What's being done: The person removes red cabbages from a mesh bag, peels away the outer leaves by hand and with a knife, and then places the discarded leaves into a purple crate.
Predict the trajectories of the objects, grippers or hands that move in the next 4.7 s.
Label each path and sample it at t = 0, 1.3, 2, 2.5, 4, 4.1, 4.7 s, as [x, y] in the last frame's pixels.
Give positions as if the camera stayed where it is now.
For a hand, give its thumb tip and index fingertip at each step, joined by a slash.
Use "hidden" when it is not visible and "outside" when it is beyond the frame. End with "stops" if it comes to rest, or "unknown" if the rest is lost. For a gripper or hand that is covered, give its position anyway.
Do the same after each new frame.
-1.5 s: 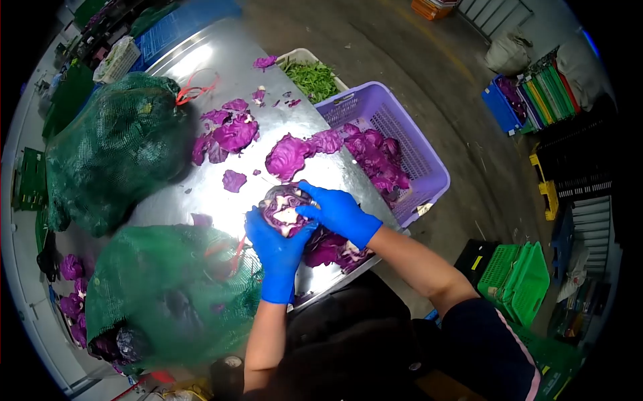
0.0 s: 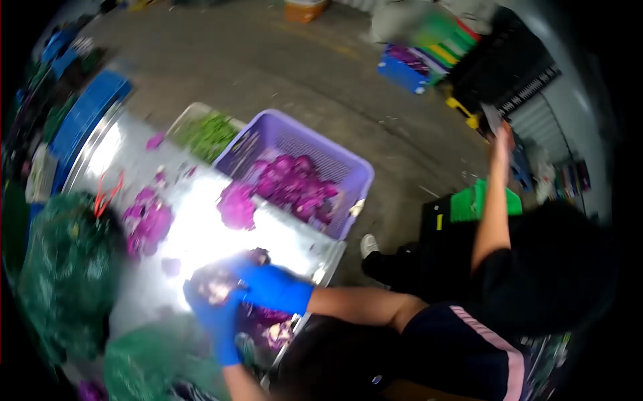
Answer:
left hand: [241, 291]/[192, 275] [234, 294]/[188, 284] [244, 299]/[191, 288] [246, 293]/[189, 284] [246, 287]/[196, 275] [246, 297]/[190, 290] [244, 303]/[192, 302]
right hand: [233, 291]/[226, 259] [239, 282]/[227, 265] [243, 290]/[231, 267] [252, 289]/[246, 262] [211, 248]/[222, 238] [210, 245]/[221, 234] [213, 278]/[210, 257]

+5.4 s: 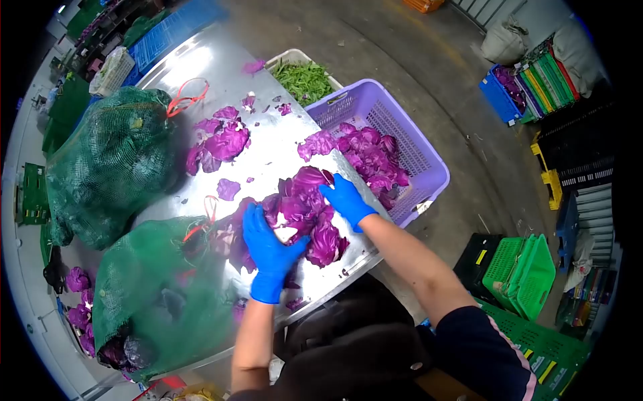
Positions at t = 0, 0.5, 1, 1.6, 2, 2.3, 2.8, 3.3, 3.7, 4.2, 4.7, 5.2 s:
red cabbage: [286, 221] [276, 214] [286, 230] [282, 210] [283, 207] [301, 223] [282, 220] [285, 220] [282, 222] [279, 230] [257, 258] [278, 265]
knife: hidden hidden hidden [315, 195] [282, 204] [285, 209] [290, 218] [333, 209] [335, 209] [309, 208] [319, 186] [281, 240]
pile of cabbage leaves: [323, 226] [323, 226] [323, 226] [323, 226] [323, 226] [323, 226] [323, 226] [323, 226] [323, 226] [323, 226] [305, 203] [340, 177]
left hand: [305, 236]/[261, 204] [303, 235]/[252, 210] [294, 257]/[258, 212] [304, 225]/[256, 200] [307, 223]/[258, 197] [317, 237]/[268, 208] [299, 237]/[254, 208] [293, 235]/[250, 210] [297, 224]/[250, 206] [299, 239]/[249, 224] [268, 288]/[230, 252] [289, 289]/[247, 254]
right hand: [318, 188]/[329, 174] [285, 211]/[285, 187] [306, 184]/[309, 156] [326, 201]/[336, 188] [300, 214]/[300, 183] [291, 170]/[305, 167] [303, 213]/[297, 197] [325, 221]/[326, 199] [322, 212]/[320, 203] [297, 208]/[297, 202] [318, 188]/[313, 181] [281, 252]/[280, 236]

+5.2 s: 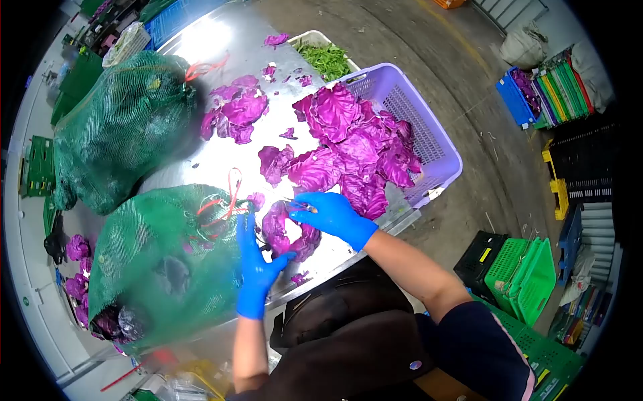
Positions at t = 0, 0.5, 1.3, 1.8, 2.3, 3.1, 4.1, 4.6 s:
red cabbage: [289, 231] [283, 205] [283, 231] [282, 228] [291, 236] [292, 246] [304, 237] [298, 218]
knife: [294, 205] [284, 206] [286, 159] [314, 219] [314, 212] [321, 204] [330, 184] [335, 173]
left hand: [299, 257]/[258, 216] [306, 216]/[259, 194] [304, 249]/[252, 222] [300, 248]/[252, 218] [307, 260]/[260, 234] [304, 262]/[260, 238] [309, 260]/[276, 220] [318, 235]/[269, 207]
right hand: [293, 217]/[294, 201] [302, 213]/[303, 180] [292, 184]/[297, 167] [317, 226]/[312, 215] [317, 226]/[318, 212] [312, 216]/[314, 208] [308, 217]/[299, 196] [327, 196]/[329, 190]

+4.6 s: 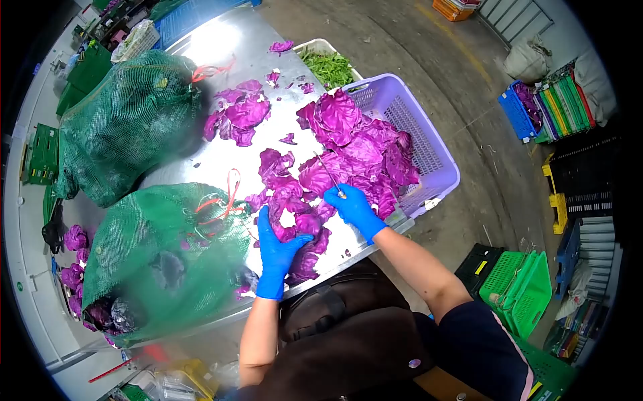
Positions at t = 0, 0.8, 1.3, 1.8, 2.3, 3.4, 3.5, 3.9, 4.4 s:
red cabbage: [293, 221] [291, 219] [289, 221] [288, 223] [282, 228] [253, 244] [255, 247] [271, 255] [281, 254]
knife: [332, 178] [312, 181] [299, 183] [311, 194] [314, 185] [300, 136] [299, 135] [260, 193] [363, 172]
pile of cabbage leaves: [358, 150] [358, 150] [358, 150] [358, 150] [358, 150] [371, 139] [382, 139] [389, 149] [389, 149]
pile of cabbage leaves: hidden [278, 175] [278, 175] [278, 175] [278, 175] [300, 188] [302, 173] stops
left hand: [311, 238]/[266, 208] [310, 239]/[265, 211] [289, 227]/[261, 209] [277, 220]/[260, 207] [308, 244]/[275, 220] [226, 255]/[232, 237] [217, 259]/[235, 237] [228, 259]/[249, 239] [284, 243]/[291, 224]
right hand: [322, 201]/[325, 195] [292, 201]/[296, 188] [291, 199]/[299, 169] [317, 206]/[316, 192] [317, 201]/[322, 192] [315, 163]/[316, 148] [307, 157]/[309, 135] [276, 236]/[268, 223] [329, 203]/[325, 190]

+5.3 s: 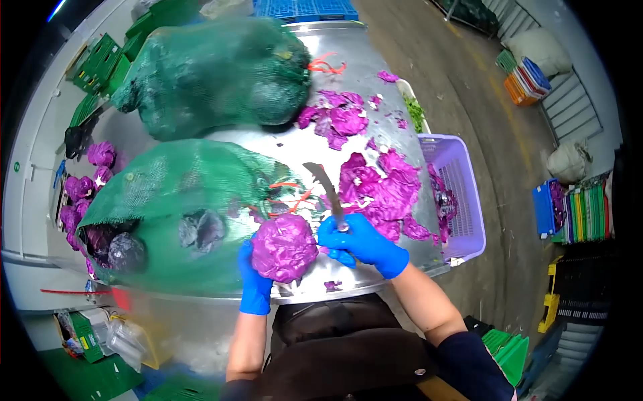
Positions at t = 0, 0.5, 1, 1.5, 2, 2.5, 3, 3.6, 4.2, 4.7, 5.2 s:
red cabbage: [283, 248] [117, 149] [92, 191] [71, 185] [71, 185] hidden hidden hidden hidden hidden hidden
red cabbage: hidden hidden [131, 185] [131, 185] [131, 183] hidden hidden hidden [220, 249] [367, 218] [374, 213]
knife: [330, 193] [299, 208] [295, 186] [270, 199] [271, 221] [346, 223] hidden hidden hidden [401, 232] [389, 219]
green mesh bag: [186, 219] [186, 219] [186, 219] [186, 219] [196, 219] [208, 212] [214, 209] [209, 209] [204, 202] [207, 220] [207, 220]
pile of cabbage leaves: [382, 192] [382, 192] [382, 192] [382, 192] [382, 192] [382, 192] [398, 191] [440, 200] stops
left hand: [243, 240]/[264, 228] [101, 168]/[115, 146] [90, 197]/[84, 186] [103, 222]/[112, 226] [137, 180]/[133, 174] [152, 181]/[141, 169] [154, 201]/[138, 192] [174, 201]/[156, 190] [242, 221]/[211, 194] [376, 235]/[356, 197] [387, 231]/[367, 192]
right hand: [324, 235]/[324, 239] [289, 229]/[290, 233] [287, 207]/[289, 207] [260, 221]/[261, 220] [263, 240]/[264, 239] [332, 235]/[333, 234] [350, 202]/[348, 204] [405, 196]/[402, 196] [411, 214]/[410, 210] [398, 233]/[397, 230] [392, 229]/[394, 231]

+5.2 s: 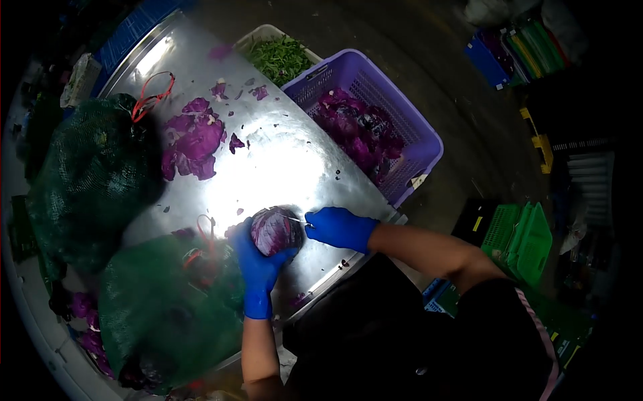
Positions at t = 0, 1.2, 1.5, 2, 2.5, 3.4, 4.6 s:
red cabbage: [276, 232] [291, 248] [289, 239] [300, 245] [285, 269] [279, 264] [277, 252]
knife: [298, 221] [279, 219] [280, 228] [294, 194] [326, 175] [272, 226] [274, 242]
left hand: [296, 251]/[252, 219] [311, 250]/[262, 228] [304, 240]/[270, 221] [315, 248]/[267, 228] [299, 279]/[250, 243] [301, 269]/[253, 243] [307, 252]/[261, 233]
right hand: [308, 232]/[313, 228] [298, 236]/[296, 208] [301, 239]/[299, 213] [286, 203]/[293, 196] [320, 187]/[324, 177] [287, 247]/[284, 222] [293, 251]/[295, 224]

